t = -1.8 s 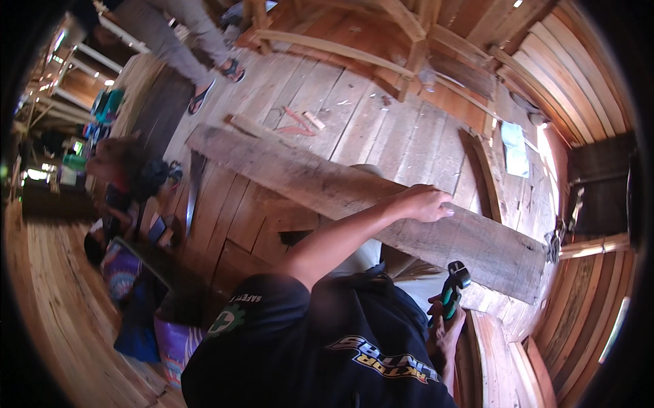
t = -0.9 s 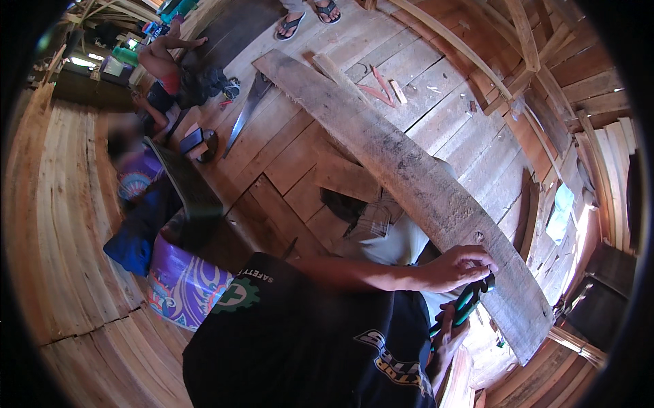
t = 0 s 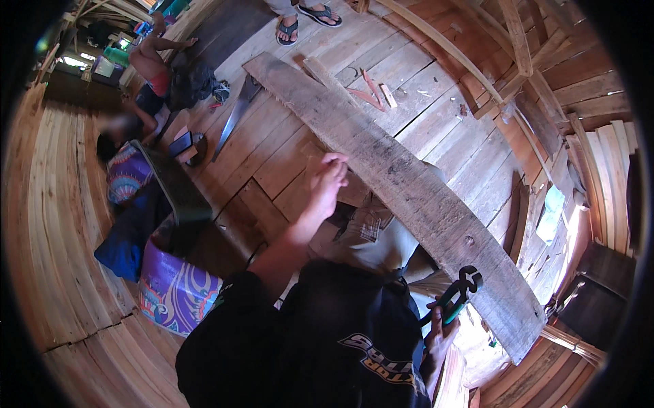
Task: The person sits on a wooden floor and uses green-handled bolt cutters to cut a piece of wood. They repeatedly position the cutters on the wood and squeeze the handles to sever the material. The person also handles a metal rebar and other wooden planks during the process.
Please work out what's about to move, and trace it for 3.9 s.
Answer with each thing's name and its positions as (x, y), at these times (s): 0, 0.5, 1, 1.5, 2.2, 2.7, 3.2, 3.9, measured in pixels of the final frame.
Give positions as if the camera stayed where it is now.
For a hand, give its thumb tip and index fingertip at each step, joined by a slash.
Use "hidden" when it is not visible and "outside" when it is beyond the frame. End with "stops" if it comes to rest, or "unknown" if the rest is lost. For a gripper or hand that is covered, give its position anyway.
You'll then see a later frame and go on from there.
wide weathered wooden plank: (401, 178) (427, 210) (445, 230) (479, 211) outside outside outside outside
green-handled cutters: (454, 298) (441, 300) (445, 307) (486, 338) (478, 297) (475, 216) (508, 206) (529, 257)
left hand: (343, 161)/(348, 160) (441, 173)/(433, 163) (436, 188)/(425, 169) (486, 197)/(461, 162) unknown
right hand: (440, 306)/(437, 300) (425, 315)/(429, 307) (428, 315)/(442, 303) (474, 333)/(483, 313) (466, 297)/(466, 290) (457, 228)/(468, 219) (480, 201)/(505, 195) (512, 245)/(520, 242)

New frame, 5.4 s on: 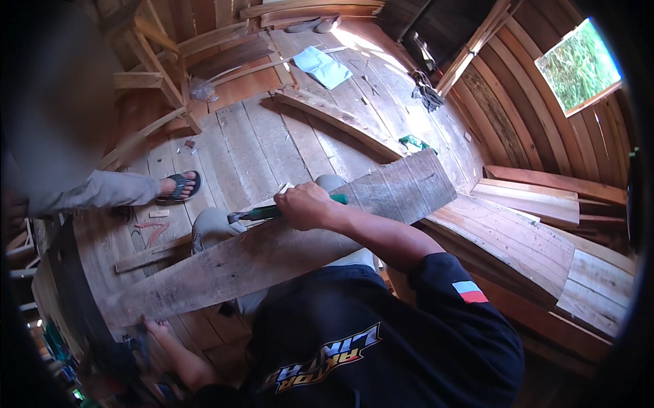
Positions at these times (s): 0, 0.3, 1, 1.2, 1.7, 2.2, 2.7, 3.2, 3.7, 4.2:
wide weathered wooden plank: (286, 245) (294, 249) (314, 225) (312, 219) (300, 188) (292, 185) (286, 189) (281, 193) (252, 202) (251, 195)
green-handled cutters: (271, 212) (276, 220) (469, 205) (470, 212) (416, 213) (429, 197) (419, 190) (413, 195) (366, 204) (348, 200)
left hand: (141, 310)/(147, 306) (146, 314)/(150, 313) (287, 226)/(277, 214) (285, 218)/(278, 217) (265, 218)/(230, 217) (248, 227)/(216, 228) (245, 230)/(218, 228) (247, 228)/(220, 229) (235, 232)/(211, 235) (225, 223)/(202, 223)
right hand: (291, 212)/(292, 208) (296, 218)/(293, 209) (463, 209)/(447, 202) (466, 218)/(450, 210) (421, 219)/(403, 214) (430, 201)/(415, 198) (423, 200)/(409, 199) (411, 201)/(402, 206) (361, 203)/(351, 209) (338, 206)/(331, 205)

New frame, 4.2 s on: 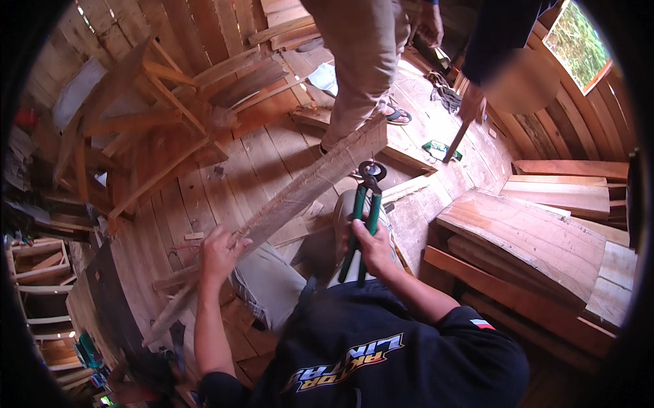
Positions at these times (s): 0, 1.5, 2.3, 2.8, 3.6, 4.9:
wide weathered wooden plank: (276, 216) (240, 281) (257, 259) (252, 263) (288, 230) (224, 233)
green-handled cutters: (365, 216) (336, 254) (338, 252) (324, 233) (328, 255) (408, 243)
left hand: (250, 243)/(230, 244) (286, 237)/(296, 239) (227, 286)/(231, 285) (229, 304)/(233, 306) (212, 297)/(221, 303) (165, 275)/(168, 269)
right hand: (355, 222)/(349, 221) (345, 274)/(354, 269) (339, 270)/(342, 258) (333, 259)/(334, 246) (335, 274)/(330, 262) (401, 242)/(401, 241)

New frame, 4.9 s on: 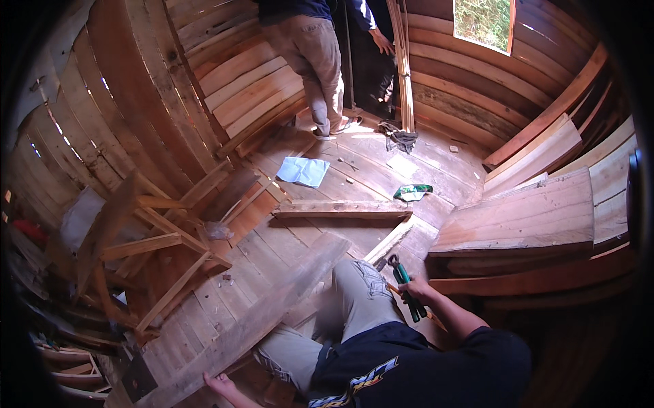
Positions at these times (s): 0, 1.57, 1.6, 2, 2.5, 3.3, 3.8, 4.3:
wide weathered wooden plank: (245, 328) (253, 287) (254, 285) (262, 288) (251, 301) (247, 298) (208, 290) (127, 221)
green-handled cutters: (406, 286) (389, 259) (390, 260) (383, 264) (396, 261) hidden hidden (405, 261)
left hand: (202, 372)/(204, 367) (205, 339)/(207, 336) (205, 338)/(208, 336) (205, 338)/(210, 337) (217, 325)/(220, 327) (222, 316)/(222, 317) (187, 315)/(187, 315) (106, 244)/(106, 243)
right hand: (398, 287)/(399, 286) (402, 264)/(400, 257) (403, 264)/(401, 259) (396, 264)/(397, 263) (400, 262)/(401, 256) (419, 255)/(422, 257) (419, 258)/(424, 261) (405, 263)/(410, 256)

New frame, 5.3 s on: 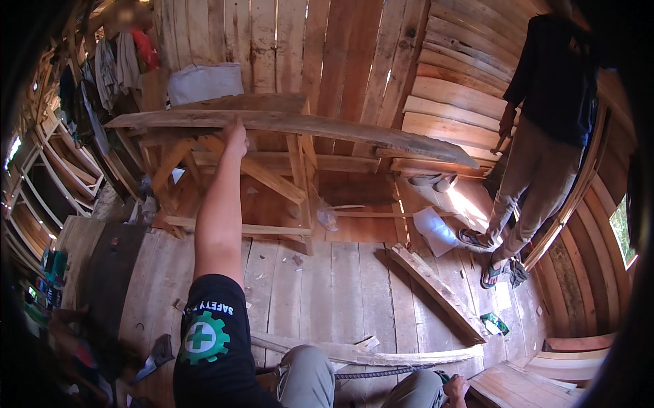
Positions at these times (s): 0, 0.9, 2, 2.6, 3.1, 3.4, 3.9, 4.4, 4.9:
green-handled cutters: (445, 378) (439, 375) (445, 371) (448, 368) (441, 363) (440, 361) (437, 362) (433, 361) (440, 359)
left hand: (236, 114)/(238, 122) (246, 121)/(241, 127) (387, 370)/(392, 371) (405, 376)/(409, 370) (346, 374)/(370, 368) (336, 379)/(355, 370) (305, 400)/(314, 398) unknown
right hand: (449, 378)/(451, 379) (444, 382)/(445, 380) (452, 371)/(453, 371) (459, 364)/(458, 364) (456, 358)/(454, 351) (454, 356)/(451, 351) (446, 353)/(445, 350) (440, 355)/(442, 348) (456, 355)/(455, 350)

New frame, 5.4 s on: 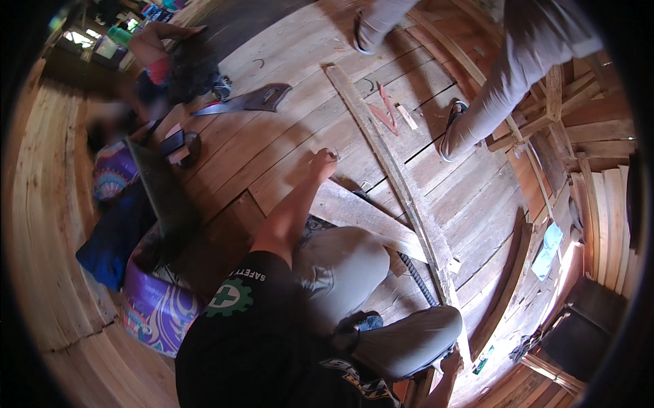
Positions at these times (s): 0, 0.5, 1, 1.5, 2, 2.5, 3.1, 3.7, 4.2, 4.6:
green-handled cutters: (443, 359) (433, 295) (400, 187) (316, 124) (311, 119) (314, 119) (330, 151) (461, 226) (513, 294) (508, 309)
left hand: (335, 156)/(328, 159) (342, 159)/(341, 159) (286, 142)/(289, 144) (214, 105)/(214, 100) (195, 76)/(195, 75) (216, 104)/(214, 97) (310, 199)/(316, 186) (326, 189)/(333, 175) (395, 191)/(407, 179) (448, 235)/(457, 226)
right hand: (445, 355)/(454, 347) (451, 355)/(462, 345) (413, 206)/(415, 192) (328, 129)/(329, 128) (319, 123)/(321, 126) (320, 132)/(320, 129) (333, 165)/(335, 161) (460, 247)/(462, 238) (514, 292)/(520, 291) (522, 305)/(529, 301)

